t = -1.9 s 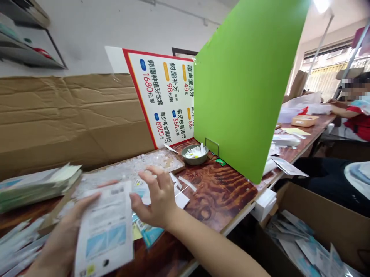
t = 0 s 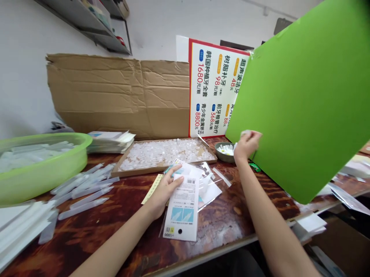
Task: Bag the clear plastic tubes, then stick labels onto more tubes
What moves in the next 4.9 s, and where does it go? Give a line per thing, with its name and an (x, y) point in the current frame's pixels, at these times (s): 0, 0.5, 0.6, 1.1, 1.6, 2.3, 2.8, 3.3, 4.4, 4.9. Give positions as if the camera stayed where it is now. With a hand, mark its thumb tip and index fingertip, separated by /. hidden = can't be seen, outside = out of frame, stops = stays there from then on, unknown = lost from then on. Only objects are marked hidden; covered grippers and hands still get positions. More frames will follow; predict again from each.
clear bag with printed card: (183, 206) (185, 201) (184, 202) (180, 201) (185, 198) (181, 196) (184, 191) (188, 193) (188, 198) (183, 174)
left hand: (187, 177)/(182, 166) (179, 168)/(184, 170) (179, 168)/(183, 172) (174, 167)/(179, 171) (177, 167)/(182, 170) (177, 170)/(179, 169) (175, 168)/(180, 167) (169, 169)/(172, 170) (164, 170)/(167, 177) (172, 171)/(160, 175)
right hand: (246, 136)/(243, 134) (244, 133)/(240, 135) (240, 136)/(236, 139) (182, 169)/(184, 174) (182, 173)/(182, 172) (184, 173)/(180, 169) (190, 167)/(184, 164) (197, 163)/(194, 164) (199, 166)/(199, 172) (196, 158)/(197, 155)

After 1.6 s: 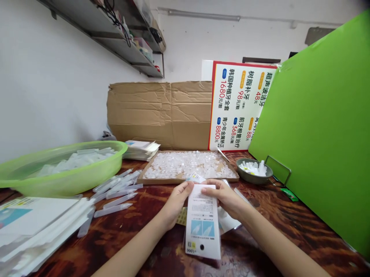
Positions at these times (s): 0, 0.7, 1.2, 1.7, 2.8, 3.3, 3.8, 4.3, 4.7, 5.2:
clear bag with printed card: (203, 219) (199, 217) (202, 212) (207, 216) (208, 223) (203, 192) (209, 194) (198, 204) stops
left hand: (196, 182)/(201, 186) (197, 186)/(198, 185) (195, 183)/(199, 182) (189, 184)/(191, 186) (185, 185)/(187, 194) (191, 187)/(180, 190) (202, 194)/(197, 180) (201, 190)/(196, 193) (197, 186)/(193, 193) (200, 191)/(194, 193)
right hand: (201, 191)/(201, 189) (204, 191)/(200, 185) (210, 185)/(204, 180) (218, 182)/(215, 183) (220, 186)/(220, 193) (217, 176)/(218, 172) (215, 177)/(216, 183) (207, 189)/(206, 194) (205, 188)/(204, 194) (207, 190)/(205, 195)

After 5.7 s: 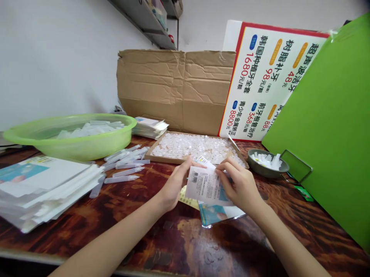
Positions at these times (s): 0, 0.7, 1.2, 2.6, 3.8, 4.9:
clear bag with printed card: (208, 186) (216, 171) (202, 188) hidden hidden hidden
clear bag with printed card: hidden hidden hidden (216, 178) (220, 212) (222, 198)
left hand: (198, 162)/(205, 171) (205, 174)/(202, 163) (204, 173)/(204, 171) (196, 200)/(202, 179) (220, 179)/(223, 164) (214, 170)/(212, 171)
right hand: (219, 171)/(218, 176) (225, 162)/(225, 169) (213, 184)/(199, 167) (244, 164)/(239, 165) (226, 164)/(221, 165) (238, 160)/(231, 160)

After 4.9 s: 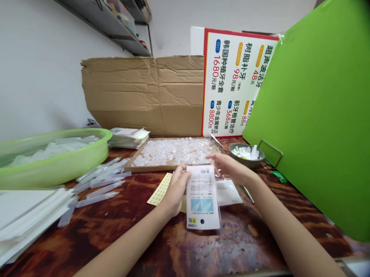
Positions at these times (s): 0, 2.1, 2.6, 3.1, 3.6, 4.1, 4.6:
clear bag with printed card: (202, 197) hidden hidden (210, 193) (203, 196) (207, 199) (203, 188)

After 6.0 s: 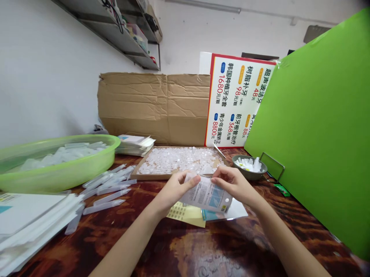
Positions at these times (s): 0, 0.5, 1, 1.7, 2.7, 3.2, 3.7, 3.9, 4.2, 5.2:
clear bag with printed card: hidden hidden hidden hidden hidden hidden (202, 185) (202, 185) (201, 183) (213, 218)
left hand: (203, 176)/(200, 183) (201, 177)/(195, 181) (191, 168)/(196, 177) (197, 170)/(199, 176) (198, 178)/(196, 183) (203, 187)/(195, 196) unknown
right hand: (212, 180)/(215, 185) (209, 181)/(211, 187) (211, 178)/(215, 184) (212, 175)/(215, 181) (210, 183)/(198, 170) (224, 172)/(213, 156) (247, 157)/(248, 146) (228, 174)/(228, 159) (221, 171)/(220, 168) (215, 172)/(212, 176)

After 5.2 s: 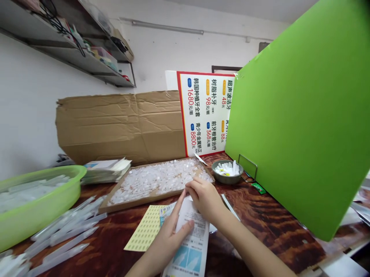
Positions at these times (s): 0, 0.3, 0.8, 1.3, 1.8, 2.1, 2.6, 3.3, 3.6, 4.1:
clear bag with printed card: (190, 240) (188, 243) (186, 240) (192, 243) (203, 246) (203, 246) (200, 250) (191, 245) (192, 238) (193, 242)
left hand: (192, 216)/(184, 191) (192, 216)/(184, 190) (189, 214)/(180, 188) (192, 216)/(184, 191) (202, 232)/(199, 203) (203, 232)/(200, 203) (199, 227)/(198, 204) (185, 203)/(189, 203) (185, 202)/(187, 201) (178, 204)/(181, 204)
right hand: (188, 187)/(186, 192) (189, 187)/(187, 192) (234, 160)/(232, 159) (234, 157)/(231, 158) (225, 147)/(222, 148) (229, 147)/(226, 149) (230, 148)/(228, 148) (191, 208)/(190, 203) (194, 204)/(192, 198) (203, 201)/(201, 203)

